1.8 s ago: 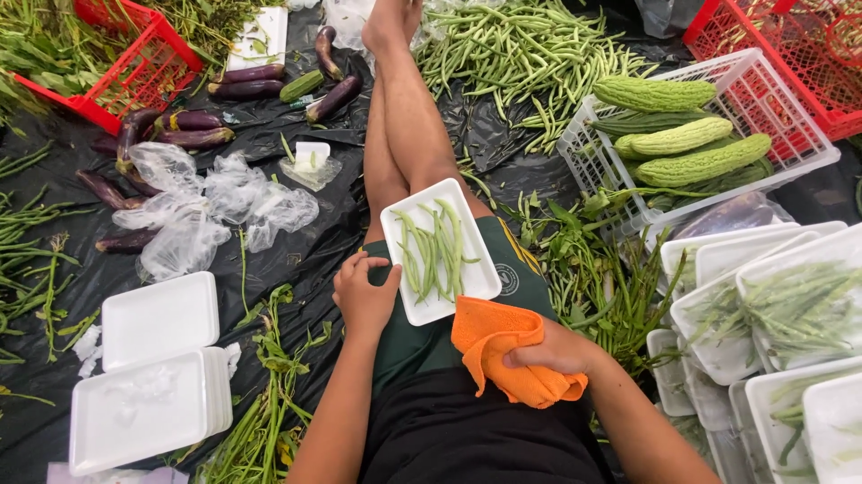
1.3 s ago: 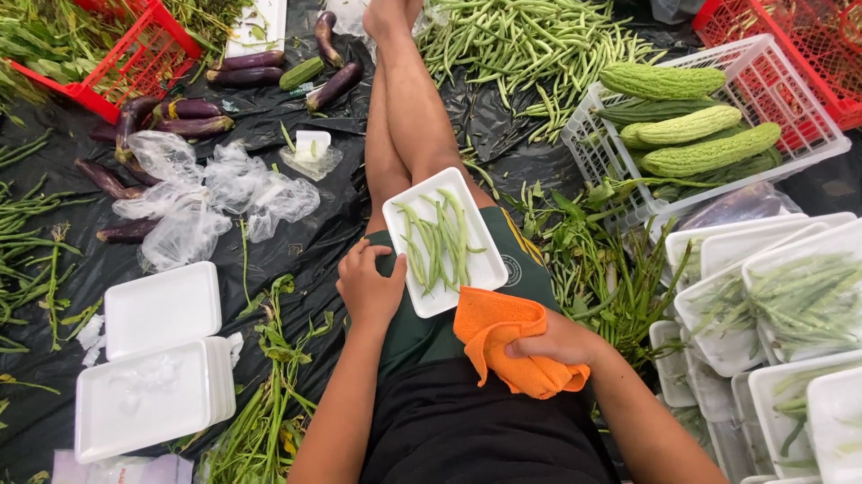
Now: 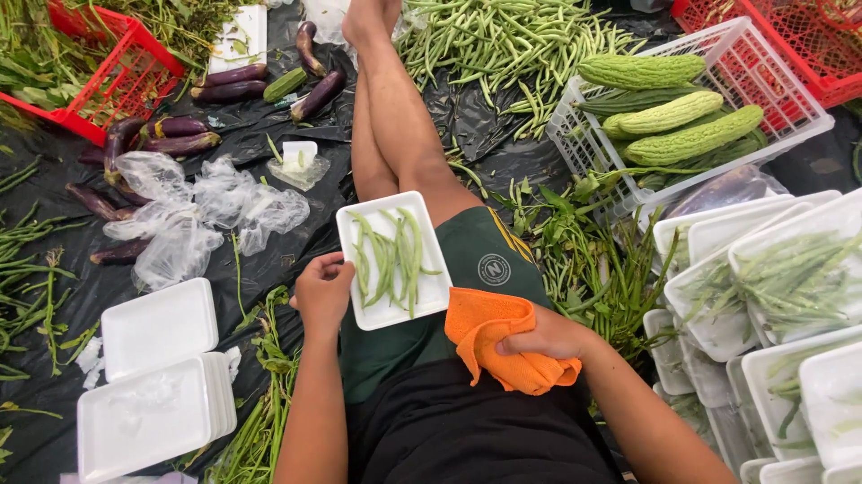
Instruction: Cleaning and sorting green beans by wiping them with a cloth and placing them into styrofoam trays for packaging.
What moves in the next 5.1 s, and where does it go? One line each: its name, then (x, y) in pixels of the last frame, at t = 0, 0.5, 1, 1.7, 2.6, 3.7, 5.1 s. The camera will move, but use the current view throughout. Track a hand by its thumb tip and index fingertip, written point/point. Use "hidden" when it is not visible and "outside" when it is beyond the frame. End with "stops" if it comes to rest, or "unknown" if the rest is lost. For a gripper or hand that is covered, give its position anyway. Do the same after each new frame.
orange cloth: (502, 340) (501, 341) (504, 342) (508, 342) (519, 349) (385, 389) (405, 373)
left hand: (349, 268)/(344, 260) (345, 265)/(340, 253) (358, 257)/(352, 246) (358, 256)/(353, 246) (384, 318)/(388, 311) (368, 424)/(377, 392) (390, 365)/(390, 337)
right hand: (499, 353)/(506, 342) (495, 353)/(507, 343) (501, 355)/(506, 344) (503, 359)/(506, 347) (528, 375)/(503, 338) (558, 312)/(567, 302) (593, 262)/(593, 252)

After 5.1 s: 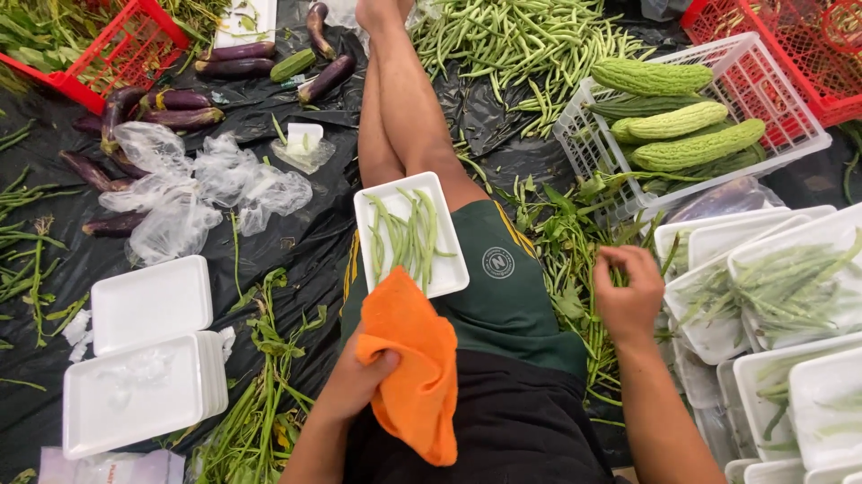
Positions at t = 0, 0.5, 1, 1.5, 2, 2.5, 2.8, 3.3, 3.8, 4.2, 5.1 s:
orange cloth: (411, 363) (508, 355) (498, 351) (517, 353) (596, 277) (502, 369) (548, 328) (546, 328) (566, 312) (514, 337) (528, 361)
dark green bean: hidden (535, 285) (477, 310) (448, 296) (453, 296) (479, 281) (514, 297) (516, 306) (418, 315) (475, 324) (402, 333)
left hand: (396, 354)/(396, 327) (515, 352)/(494, 277) (464, 308)/(479, 305) (432, 287)/(449, 291) (452, 283)/(458, 258) (475, 294)/(465, 270) (507, 313)/(505, 298) (494, 332)/(508, 313) (421, 310)/(431, 284) (475, 335)/(482, 320) (386, 320)/(385, 304)
right hand: (600, 262)/(601, 251) (534, 302)/(541, 267) (498, 348)/(513, 270) (522, 363)/(518, 311) (586, 282)/(610, 237) (491, 374)/(472, 334) (524, 338)/(542, 257) (528, 328)/(545, 275) (570, 322)/(590, 244) (493, 361)/(504, 280) (514, 380)/(499, 295)

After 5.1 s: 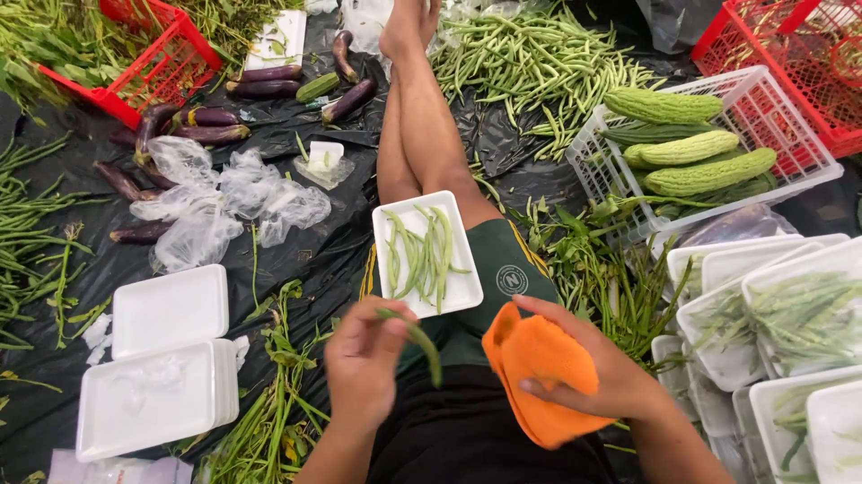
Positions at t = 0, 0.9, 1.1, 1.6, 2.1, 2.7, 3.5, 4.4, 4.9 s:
orange cloth: (543, 372) (494, 382) (496, 380) (503, 374) (505, 373) (526, 349) (516, 334) (496, 350) (520, 333)
dark green bean: (420, 339) (442, 355) (446, 348) (451, 343) (444, 337) (437, 341) (455, 342) (476, 322) (467, 325)
left hand: (405, 326)/(405, 310) (448, 356)/(451, 348) (452, 358)/(454, 345) (449, 346)/(448, 341) (445, 343)/(442, 334) (426, 328)/(434, 325) (454, 338)/(459, 312) (467, 351)/(473, 327) (483, 361)/(493, 339)
right hand: (528, 392)/(515, 306) (486, 385)/(470, 344) (485, 386)/(472, 350) (497, 387)/(481, 340) (497, 381)/(488, 348) (512, 357)/(501, 306) (510, 329)/(505, 309) (486, 352)/(488, 303) (518, 326)/(518, 289)

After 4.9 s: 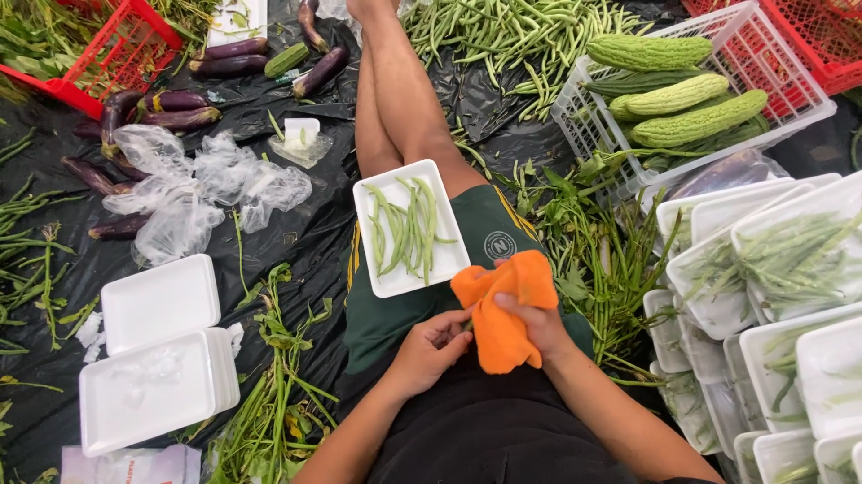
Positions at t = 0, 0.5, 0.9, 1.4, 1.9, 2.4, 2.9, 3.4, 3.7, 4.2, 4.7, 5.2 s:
orange cloth: (504, 309) (484, 333) (470, 341) (502, 356) (461, 340) (471, 335) (470, 352) (459, 342) (477, 347) (461, 333) (481, 355) (458, 333)
dark green bean: (451, 306) (442, 310) (429, 311) (407, 311) (416, 299) (422, 298) (429, 299) (420, 291) (428, 298) (427, 297) (425, 296) (415, 291)
left hand: (468, 340)/(478, 318) (449, 332)/(444, 320) (438, 326)/(440, 315) (402, 310)/(407, 303) (437, 327)/(444, 315) (431, 319)/(433, 306) (438, 315)/(437, 304) (446, 317)/(441, 315) (445, 319)/(440, 315) (444, 313)/(440, 315) (425, 305)/(434, 297) (439, 313)/(445, 299)
right hand: (502, 303)/(500, 266) (474, 339)/(460, 282) (467, 355)/(449, 298) (488, 363)/(470, 334) (462, 344)/(444, 309) (463, 349)/(447, 308) (459, 363)/(443, 330) (462, 363)/(445, 315) (475, 360)/(454, 324) (464, 354)/(449, 301) (482, 377)/(460, 343) (456, 364)/(438, 317)

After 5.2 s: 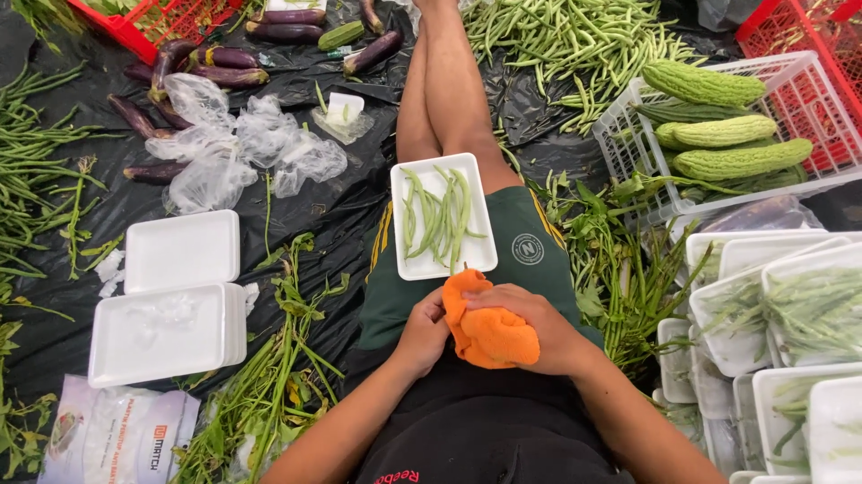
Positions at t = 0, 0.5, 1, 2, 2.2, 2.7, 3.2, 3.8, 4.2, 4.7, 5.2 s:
orange cloth: (486, 324) (480, 320) (512, 320) (502, 324) (503, 324) (501, 319) (503, 319) (503, 320) (503, 315) (499, 323) (500, 325)
dark green bean: (442, 278) (433, 272) (423, 265) hidden hidden hidden hidden hidden hidden hidden hidden
pale green bean: hidden hidden hidden hidden hidden hidden hidden (602, 247) (626, 225) (479, 309) (471, 308)
left hand: (464, 303)/(470, 290) (455, 295)/(460, 293) (433, 249)/(425, 241) (495, 331)/(488, 296) (485, 324)/(482, 297) (489, 323)/(484, 295) (492, 323)/(486, 296) (493, 319)/(487, 299) (487, 309)/(488, 285) (464, 327)/(495, 304) (456, 290)/(497, 300)
right hand: (481, 354)/(468, 306) (475, 355)/(474, 305) (507, 329)/(496, 287) (506, 338)/(503, 286) (572, 281)/(566, 249) (577, 302)/(579, 286) (577, 270)/(590, 258) (611, 257)/(612, 247) (641, 234)/(640, 221) (507, 312)/(499, 306) (509, 334)/(502, 275)

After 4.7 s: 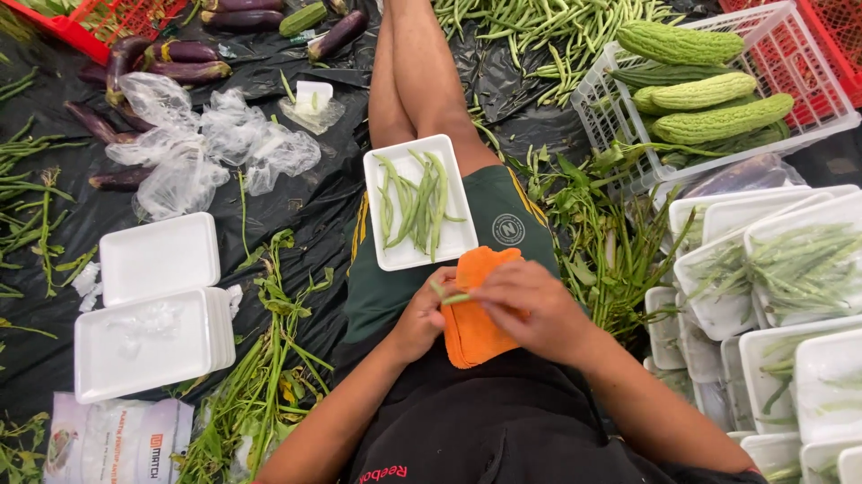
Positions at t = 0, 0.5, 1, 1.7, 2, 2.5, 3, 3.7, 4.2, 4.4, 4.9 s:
orange cloth: (480, 309) (480, 311) (556, 319) (485, 342) (484, 338) (478, 335) (497, 324) (466, 309) (475, 297) (495, 277) (484, 307)
pale green bean: (458, 297) (451, 297) (401, 270) (423, 277) (433, 280) (449, 286) (437, 279) hidden hidden hidden hidden
left hand: (444, 316)/(475, 290) (433, 280)/(477, 287) (405, 260)/(431, 300) (458, 295)/(456, 335) (455, 296)/(465, 314) (449, 287)/(461, 287) (435, 285)/(454, 293) (443, 282)/(456, 285) (462, 284)/(453, 307) (458, 290)/(458, 302) (465, 297)/(467, 311)
right hand: (485, 298)/(475, 292) (489, 320)/(479, 261) (583, 285)/(570, 246) (461, 332)/(448, 280) (457, 320)/(448, 304) (460, 319)/(455, 289) (493, 335)/(487, 284) (467, 326)/(469, 263) (471, 294)/(480, 281) (489, 279)/(499, 256) (476, 306)/(478, 283)

